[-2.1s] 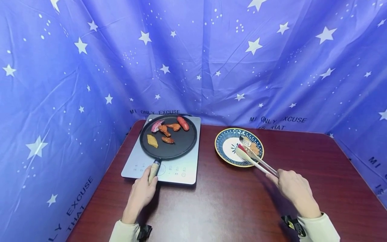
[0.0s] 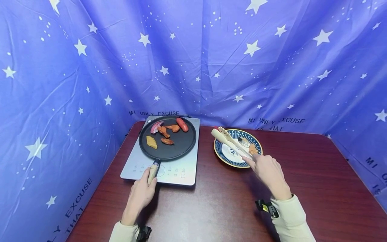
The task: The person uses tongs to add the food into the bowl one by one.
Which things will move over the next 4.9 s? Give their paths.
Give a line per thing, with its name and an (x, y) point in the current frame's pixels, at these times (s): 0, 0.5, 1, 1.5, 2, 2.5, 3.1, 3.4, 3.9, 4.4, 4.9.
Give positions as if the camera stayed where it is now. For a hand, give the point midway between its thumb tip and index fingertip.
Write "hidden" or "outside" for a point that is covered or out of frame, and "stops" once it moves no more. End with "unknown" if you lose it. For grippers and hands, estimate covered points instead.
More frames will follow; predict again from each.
cream-tipped metal tongs: (235, 146) (215, 144) (201, 147) (191, 150) (184, 152) (181, 150) (179, 151) (178, 151) (178, 147) (197, 143) (227, 146)
dark red meat slice: (216, 130) (197, 129) (182, 133) (170, 138) (166, 150) stops
right hand: (256, 163) (237, 161) (223, 162) (212, 164) (205, 165) (202, 164) (198, 163) (197, 162) (197, 160) (216, 158) (247, 161)

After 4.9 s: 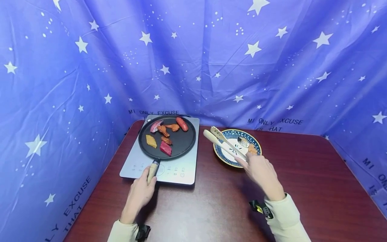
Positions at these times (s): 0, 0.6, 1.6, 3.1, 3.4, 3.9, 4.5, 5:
cream-tipped metal tongs: (227, 146) (249, 150) (265, 161) (261, 161) (262, 159) (262, 155) (261, 153) (259, 153)
light brown fried chicken nugget: (252, 149) (252, 149) (252, 149) (247, 147) (248, 145) (247, 139) (245, 136) (243, 137)
right hand: (247, 161) (270, 167) (289, 173) (281, 177) (282, 176) (281, 172) stops

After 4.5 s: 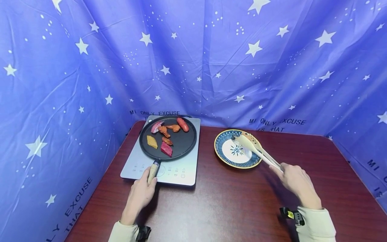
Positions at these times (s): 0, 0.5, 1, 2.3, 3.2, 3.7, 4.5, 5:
cream-tipped metal tongs: (262, 154) (260, 154) (259, 155) (223, 149) (202, 150) (200, 151) (197, 149) (194, 148)
light brown fried chicken nugget: (246, 137) (243, 138) (242, 139) (204, 134) (184, 138) (183, 139) (180, 139) (178, 138)
right hand: (282, 172) (281, 173) (279, 174) (245, 166) (223, 165) (220, 166) (215, 162) (214, 161)

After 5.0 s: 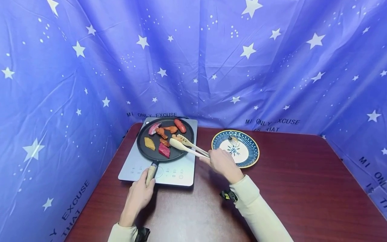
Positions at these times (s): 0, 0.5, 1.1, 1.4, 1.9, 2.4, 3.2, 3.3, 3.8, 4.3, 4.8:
cream-tipped metal tongs: (192, 149) (190, 148) (188, 147) (187, 147) (186, 147) (184, 145) (182, 144) (182, 144) (183, 144) (183, 142) (182, 140)
light brown fried chicken nugget: (176, 138) (175, 137) (173, 136) (172, 136) (171, 135) (170, 134) (169, 134) (169, 135) stops
right hand: (211, 161) (209, 161) (205, 160) (205, 159) (203, 158) (202, 157) (200, 156) (200, 156) (201, 157) (203, 154) (204, 151)

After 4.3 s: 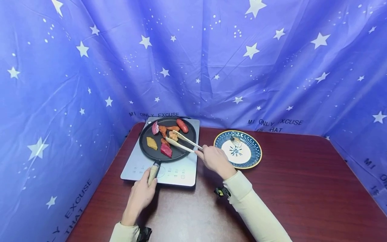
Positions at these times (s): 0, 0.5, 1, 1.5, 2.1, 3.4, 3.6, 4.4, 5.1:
cream-tipped metal tongs: (185, 143) (184, 140) (193, 143) (206, 144) (228, 144) (250, 149) (251, 151) (251, 151) (249, 149)
right hand: (206, 154) (206, 152) (214, 155) (228, 159) (248, 158) (270, 160) (270, 162) (265, 162) (263, 162)

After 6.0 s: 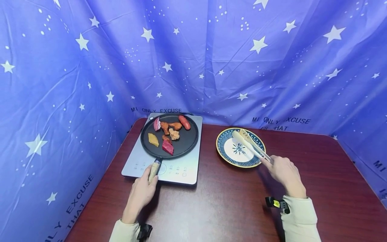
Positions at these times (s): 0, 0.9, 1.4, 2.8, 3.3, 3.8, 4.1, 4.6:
cream-tipped metal tongs: (254, 147) (251, 146) (249, 145) (221, 142) (210, 143) (204, 145) (201, 147) (201, 148)
pale shrimp with dark end: (239, 134) (235, 132) (232, 131) (203, 129) (191, 131) (185, 135) (183, 137) (183, 138)
right hand: (272, 164) (270, 164) (269, 163) (243, 159) (231, 160) (224, 161) (222, 162) (220, 163)

